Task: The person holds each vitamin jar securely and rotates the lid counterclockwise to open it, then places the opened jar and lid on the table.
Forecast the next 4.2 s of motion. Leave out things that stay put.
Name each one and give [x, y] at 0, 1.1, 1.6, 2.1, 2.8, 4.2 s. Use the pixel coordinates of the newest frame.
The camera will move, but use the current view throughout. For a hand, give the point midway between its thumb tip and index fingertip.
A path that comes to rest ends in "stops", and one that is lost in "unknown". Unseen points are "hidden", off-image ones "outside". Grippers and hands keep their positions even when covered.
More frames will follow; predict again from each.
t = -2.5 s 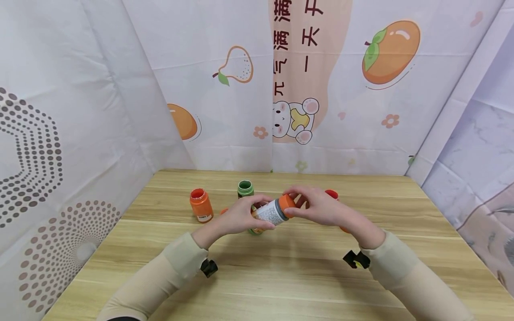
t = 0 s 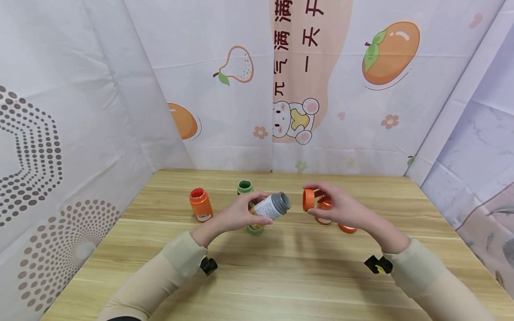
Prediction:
gray vitamin jar: [271, 208] [281, 203] [283, 203] [282, 202] [282, 206] [281, 210]
orange jar lid: [308, 200] [317, 207] [316, 214] [307, 223] [304, 228] [301, 236]
left hand: [271, 211] [282, 205] [284, 205] [283, 201] [282, 204] [281, 207]
right hand: [305, 202] [315, 209] [314, 217] [307, 225] [302, 230] [300, 239]

